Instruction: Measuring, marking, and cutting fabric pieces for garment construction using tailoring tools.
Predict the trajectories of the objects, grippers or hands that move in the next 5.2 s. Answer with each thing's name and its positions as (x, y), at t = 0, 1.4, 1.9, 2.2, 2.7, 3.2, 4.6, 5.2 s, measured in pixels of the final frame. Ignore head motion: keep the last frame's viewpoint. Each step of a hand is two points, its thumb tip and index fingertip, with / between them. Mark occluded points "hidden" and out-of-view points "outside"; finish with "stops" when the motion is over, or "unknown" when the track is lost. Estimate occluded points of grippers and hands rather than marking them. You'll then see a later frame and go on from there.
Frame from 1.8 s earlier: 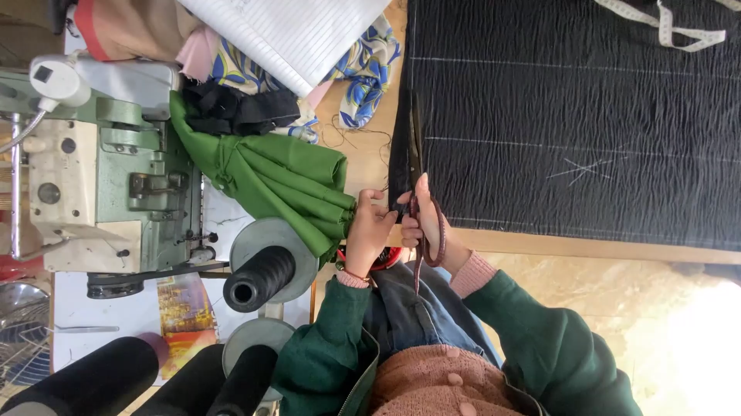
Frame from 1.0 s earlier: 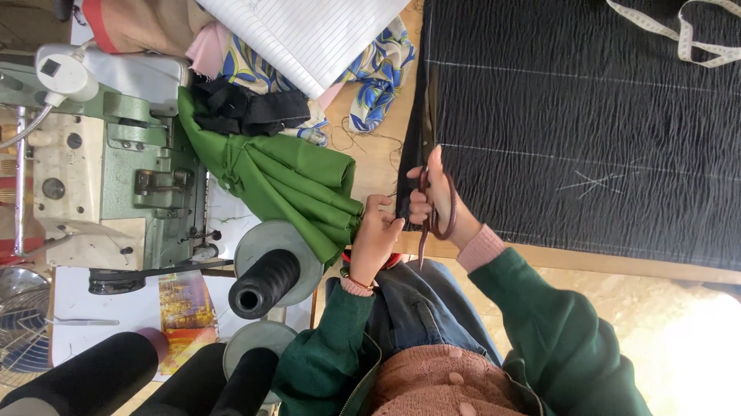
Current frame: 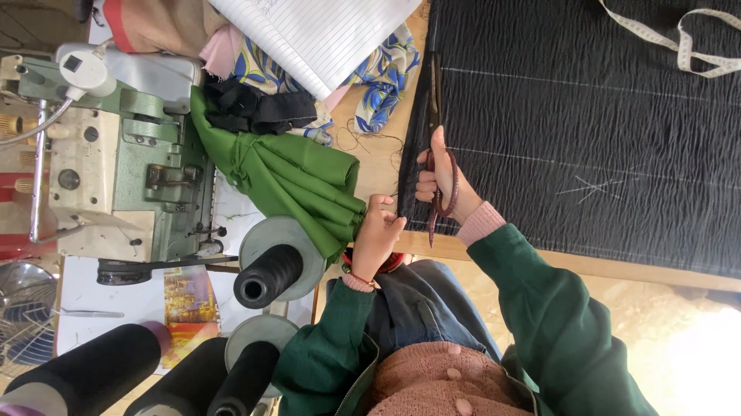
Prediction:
large tailor's shears: (437, 139) outside outside outside outside outside outside outside
chalk-marked black fabric: (591, 139) (591, 139) (591, 139) (591, 139) (591, 139) (591, 139) (689, 188) (705, 195)
left hand: (402, 220)/(391, 204) outside outside outside outside outside outside outside
right hand: (441, 128)/(421, 160) outside outside outside outside outside outside outside

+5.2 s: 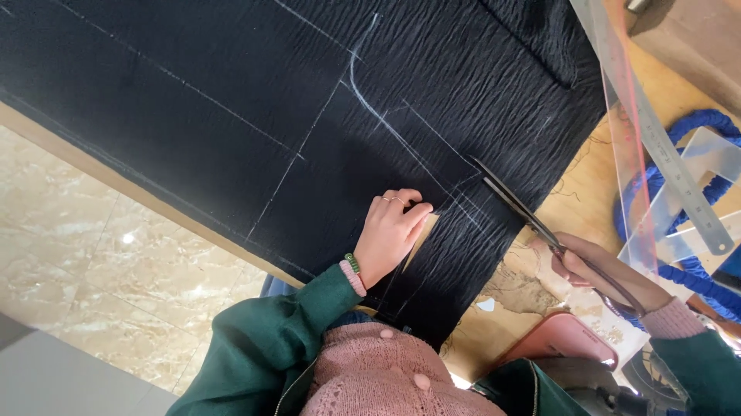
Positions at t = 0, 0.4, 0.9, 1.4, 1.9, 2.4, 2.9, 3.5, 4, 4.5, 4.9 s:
large tailor's shears: (549, 237) (551, 231) (529, 211) (511, 200) (501, 193) (492, 183) (522, 166) (519, 123) (531, 113) stops
left hand: (422, 214)/(428, 210) (423, 215)/(428, 211) (422, 215)/(429, 213) (418, 216)/(431, 211) (420, 217)/(432, 211) (424, 217)/(431, 212) (422, 197)/(412, 187) (402, 171)/(382, 125) (400, 169)/(389, 128) stops
right hand: (564, 255)/(538, 267) (556, 250)/(537, 243) (534, 228)/(514, 228) (517, 218)/(504, 227) (506, 208)/(511, 230) (499, 197)/(489, 214) (532, 185)/(507, 177) (535, 146)/(527, 145) (545, 135)/(522, 124) (537, 136)/(540, 132) (534, 136)/(559, 131)

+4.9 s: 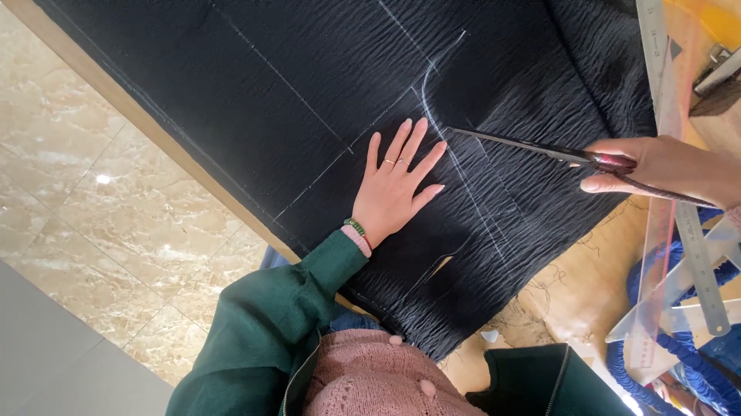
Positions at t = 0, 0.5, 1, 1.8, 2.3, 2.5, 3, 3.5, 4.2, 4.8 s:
large tailor's shears: (579, 157) (577, 161) (584, 185) (580, 283) (529, 250) (507, 224) (496, 207) (489, 207) (461, 207) (442, 197)
chalk-marked black fabric: (347, 127) (347, 127) (347, 127) (343, 126) (338, 125) (335, 120) (333, 119) (332, 122) (324, 108) (301, 65)
left hand: (444, 185)/(445, 142) (444, 185)/(446, 143) (443, 183)/(444, 142) (477, 177)/(485, 179) (431, 195)/(436, 199) (427, 194)/(434, 196) (431, 195)/(436, 190) (420, 194)/(424, 190) (405, 195)/(410, 191) (378, 186)/(384, 184)
right hand: (579, 184)/(604, 185) (579, 184)/(593, 188) (585, 209)/(575, 198) (626, 320)/(592, 343) (563, 287)/(507, 247) (525, 252)/(508, 260) (505, 230)/(484, 214) (498, 228)/(481, 214) (463, 223)/(443, 229) (438, 212)/(424, 218)

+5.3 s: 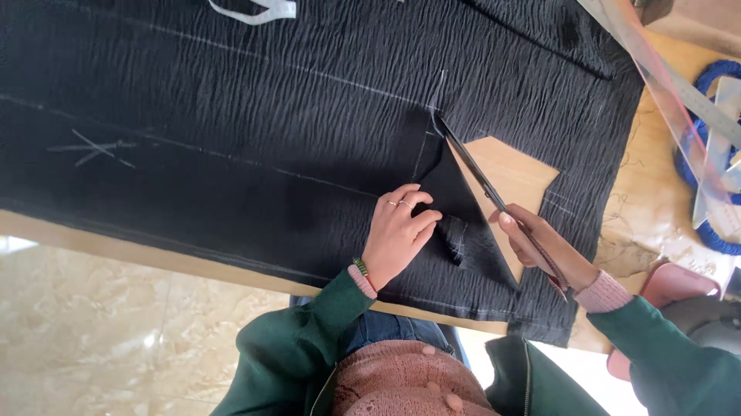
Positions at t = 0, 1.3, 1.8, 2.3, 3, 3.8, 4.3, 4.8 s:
large tailor's shears: (496, 199) (445, 199) (440, 193) (474, 193) (516, 119) (500, 109) (476, 101) (437, 85)
chalk-marked black fabric: (313, 139) (294, 128) (290, 127) (295, 132) (315, 141) stops
left hand: (435, 214)/(434, 215) (406, 221)/(411, 219) (405, 219)/(410, 217) (458, 201)/(464, 195) (463, 183)/(446, 127) stops
right hand: (499, 214)/(490, 232) (447, 210)/(426, 224) (441, 202)/(420, 221) (480, 204)/(468, 233) (537, 131)/(508, 136) (517, 119)/(505, 138) (491, 110)/(494, 128) (447, 96)/(460, 109)

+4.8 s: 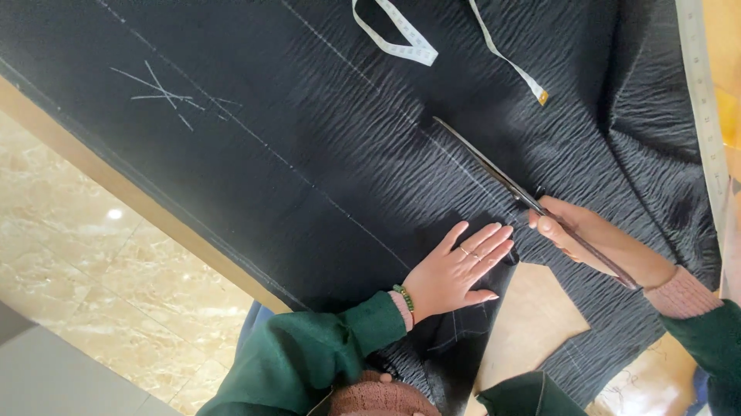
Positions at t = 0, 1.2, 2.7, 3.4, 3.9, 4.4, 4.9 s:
large tailor's shears: (528, 200) (471, 147) (434, 112) (392, 71) (362, 44) (332, 17) outside
white measuring tape: (399, 35) (399, 35) (399, 35) (399, 35) (399, 35) (395, 8) outside
left hand: (499, 297)/(512, 241) (497, 296)/(510, 240) (383, 222)/(386, 151) (379, 219)/(379, 148) (378, 219)/(378, 148) (364, 214)/(361, 142) (349, 210)/(352, 137)
right hand: (533, 219)/(537, 236) (482, 162)/(481, 192) (445, 133)/(433, 152) (393, 85)/(388, 115) (361, 58)/(365, 90) (330, 28)/(344, 70) outside/(304, 41)

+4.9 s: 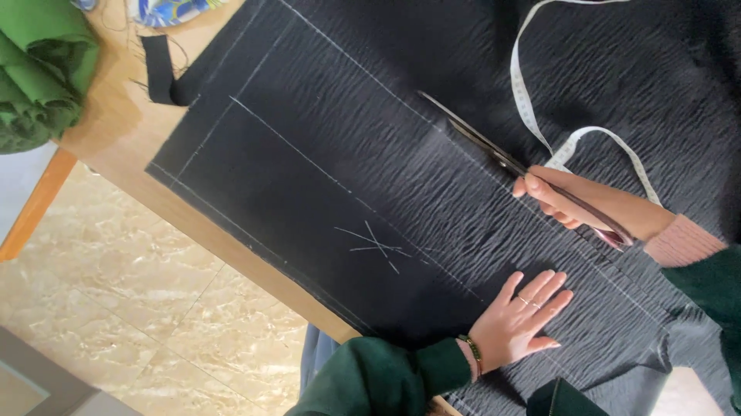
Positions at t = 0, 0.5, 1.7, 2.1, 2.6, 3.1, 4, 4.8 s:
large tailor's shears: (513, 165) (484, 139) (426, 86) (407, 71) (386, 54) (361, 37) (496, 183) outside
white measuring tape: (562, 150) (560, 144) (516, 97) (502, 80) (492, 59) stops
left hand: (558, 346)/(570, 291) (553, 345)/(565, 289) (562, 344)/(567, 290) (564, 341)/(568, 291) (561, 314)/(570, 292) (566, 321)/(569, 294) (560, 332)/(569, 291) (564, 323)/(585, 293)
right hand: (529, 183)/(513, 205) (499, 157)/(491, 184) (429, 95)/(437, 130) (410, 80)/(431, 117) (393, 70)/(410, 102) (370, 56)/(390, 88) (526, 226)/(480, 236) outside

